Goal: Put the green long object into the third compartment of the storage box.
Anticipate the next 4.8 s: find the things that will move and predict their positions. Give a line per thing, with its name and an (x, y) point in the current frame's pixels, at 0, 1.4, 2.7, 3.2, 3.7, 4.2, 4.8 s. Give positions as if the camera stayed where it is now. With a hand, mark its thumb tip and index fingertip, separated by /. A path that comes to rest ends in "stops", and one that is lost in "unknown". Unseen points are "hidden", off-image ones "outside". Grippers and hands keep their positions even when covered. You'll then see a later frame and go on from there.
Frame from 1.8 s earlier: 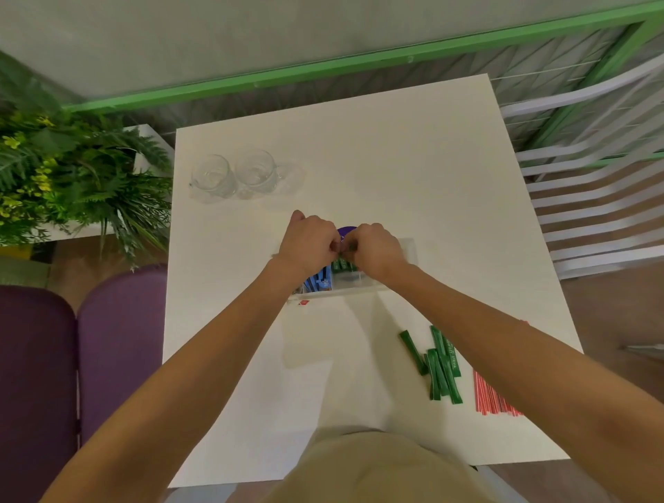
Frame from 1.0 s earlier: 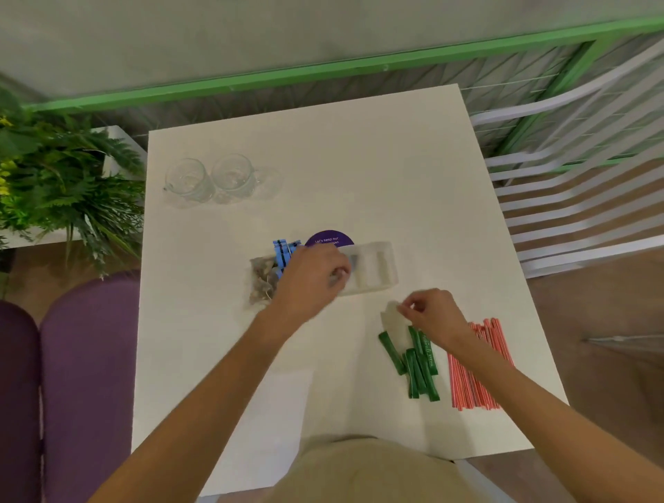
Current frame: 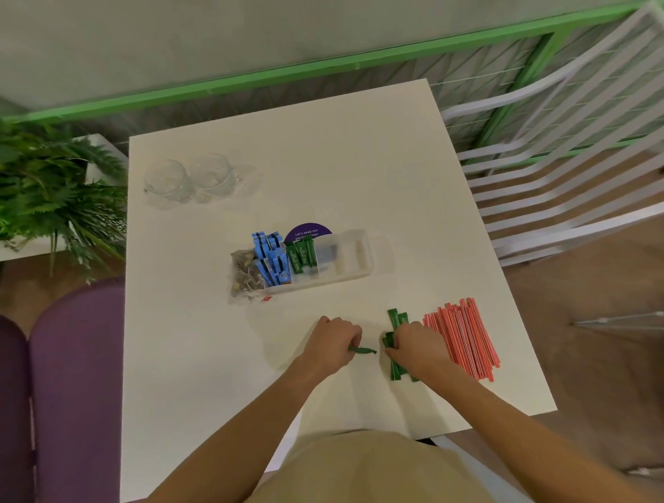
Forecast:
green stick sachet: (360, 351) (308, 308) (310, 295) (305, 252) (307, 253) hidden hidden
green stick sachet: (393, 359) (317, 282) (305, 278) (306, 250) (307, 250) hidden hidden
left hand: (351, 345)/(357, 342) (317, 313)/(316, 310) (314, 290)/(317, 295) (306, 298)/(310, 296) (297, 312)/(302, 313) (328, 335)/(334, 335) (391, 333)/(387, 328)
right hand: (388, 345)/(402, 347) (320, 279)/(322, 277) (305, 262)/(309, 268) (317, 243)/(318, 243) (319, 247)/(314, 243) (369, 249)/(366, 252) (407, 320)/(424, 329)

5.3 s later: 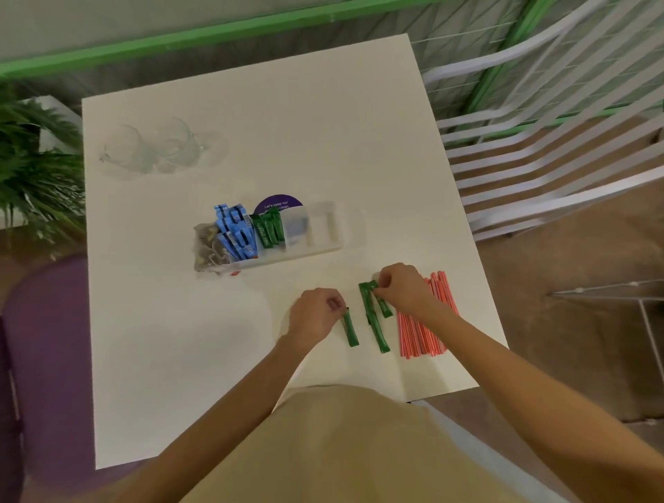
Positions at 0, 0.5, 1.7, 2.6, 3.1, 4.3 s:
green stick sachet: (350, 327) (279, 248) (258, 233) hidden hidden hidden
green stick sachet: (382, 300) (305, 240) (274, 227) hidden hidden hidden
green stick sachet: (367, 301) (367, 301) (367, 301) (367, 301) (347, 319) (263, 233)
green stick sachet: (378, 334) (378, 334) (378, 334) (378, 335) (371, 350) (271, 228)
left hand: (343, 308)/(345, 311) (274, 241)/(276, 243) (254, 218)/(259, 220) (330, 314)/(335, 318) (339, 316)/(333, 296) (259, 217)/(260, 222)
right hand: (379, 291)/(381, 291) (307, 231)/(302, 213) (287, 225)/(283, 216) (365, 316)/(374, 317) (358, 335)/(355, 338) (279, 224)/(276, 224)

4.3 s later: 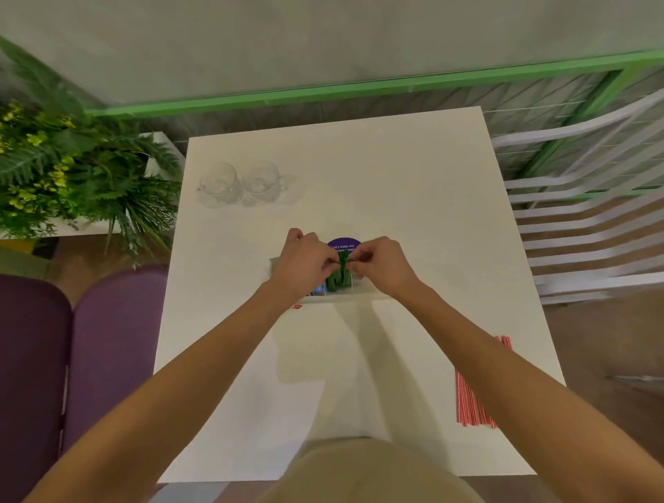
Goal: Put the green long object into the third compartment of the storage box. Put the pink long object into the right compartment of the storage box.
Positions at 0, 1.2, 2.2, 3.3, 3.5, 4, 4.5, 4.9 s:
small bunch of pink straws: hidden hidden hidden (468, 390) (468, 390) (475, 392) (465, 389) (451, 378)
left hand: (337, 259)/(336, 263) (335, 294)/(340, 298) (403, 397)/(409, 396) (461, 385)/(459, 384) (458, 391)/(462, 388) (496, 393)/(472, 377) (465, 380)/(456, 375) (453, 384)/(448, 377)
right hand: (354, 268)/(352, 268) (384, 300)/(381, 308) (482, 399)/(475, 408) (508, 380)/(502, 389) (506, 379)/(500, 388) (477, 371)/(488, 385) (502, 368)/(505, 377) (498, 377)/(500, 384)

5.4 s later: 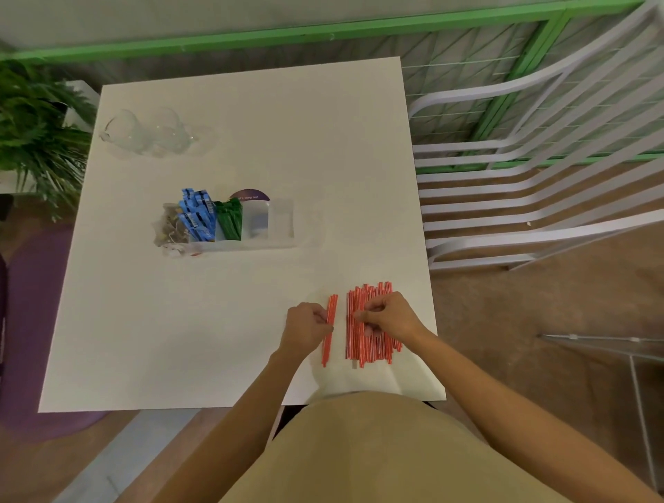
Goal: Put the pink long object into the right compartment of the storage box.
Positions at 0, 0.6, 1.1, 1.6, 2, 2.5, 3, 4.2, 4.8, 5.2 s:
small bunch of pink straws: (329, 330) (283, 302) (233, 233) (231, 236) (236, 235) (243, 219) (255, 202) (263, 215) stops
pink straw: (361, 327) (298, 252) (257, 197) (265, 206) (265, 210) stops
left hand: (327, 328)/(331, 323) (279, 299)/(279, 294) (232, 230)/(229, 223) (229, 234)/(227, 226) (233, 232)/(231, 225) (240, 217)/(239, 210) (247, 193)/(249, 190) (247, 205)/(261, 188) (313, 301)/(318, 303) (351, 318)/(350, 316)
right hand: (356, 313)/(361, 321) (291, 240)/(295, 247) (251, 190)/(253, 192) (254, 199)/(263, 199) (260, 189)/(274, 175) (234, 194)/(239, 194) (246, 182)/(251, 183) (304, 191)/(305, 193) (364, 304)/(380, 314) (361, 312)/(375, 312)

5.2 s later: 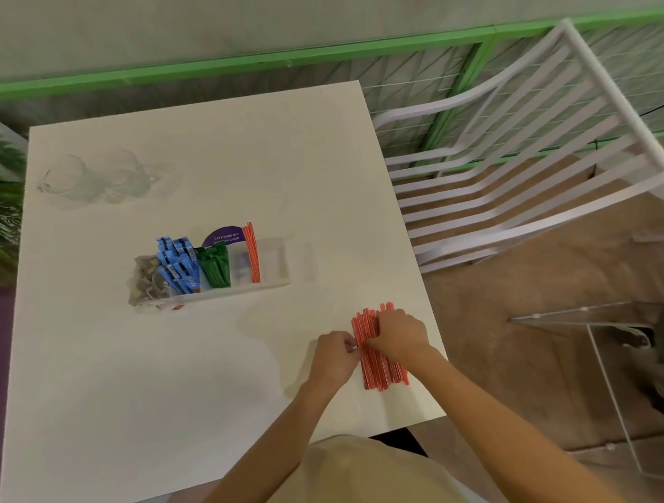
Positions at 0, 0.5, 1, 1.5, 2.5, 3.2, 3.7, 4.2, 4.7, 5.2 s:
small bunch of pink straws: (361, 354) (361, 354) (358, 354) (352, 354) (315, 330) (240, 245) (247, 258) (252, 259) (254, 257) hidden
bunch of pink straws: hidden hidden (385, 345) (382, 345) (328, 335) (284, 274) (284, 273) (285, 273) (282, 272) (247, 245)
left hand: (359, 347)/(357, 345) (366, 339)/(359, 348) (360, 346)/(358, 349) (355, 346)/(357, 347) (318, 328)/(317, 327) (234, 241)/(232, 244) (240, 250)/(236, 255) (249, 252)/(243, 261) (249, 256)/(245, 266) (231, 228)/(233, 213)
right hand: (368, 339)/(382, 336) (382, 338)/(391, 343) (383, 338)/(395, 345) (377, 334)/(388, 340) (324, 326)/(329, 333) (279, 264)/(278, 270) (281, 263)/(280, 268) (280, 263)/(280, 269) (278, 263)/(278, 267) (239, 237)/(242, 243)

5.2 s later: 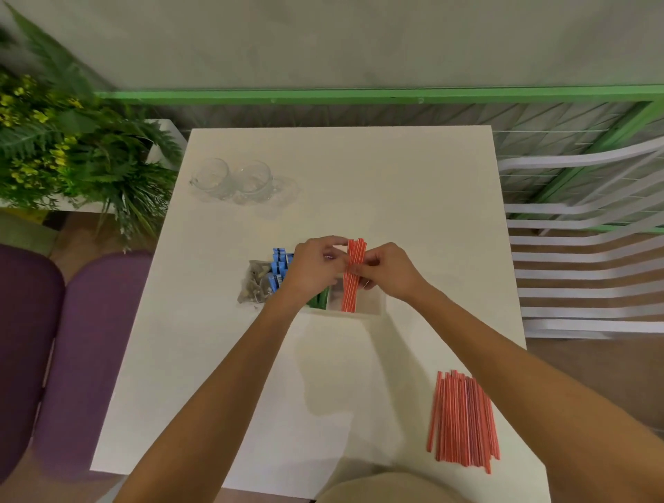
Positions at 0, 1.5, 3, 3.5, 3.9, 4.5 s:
bunch of pink straws: (353, 275) (342, 283) hidden (345, 283) stops
left hand: (345, 257)/(349, 242) (332, 258)/(346, 244) (368, 275)/(381, 259) (443, 399)/(435, 404) (446, 406)/(436, 413) (462, 411)/(442, 401)
right hand: (350, 267)/(351, 272) (376, 280)/(369, 281) (461, 353)/(452, 353) (476, 392)/(492, 411) (488, 402)/(510, 418) (493, 408)/(503, 420)

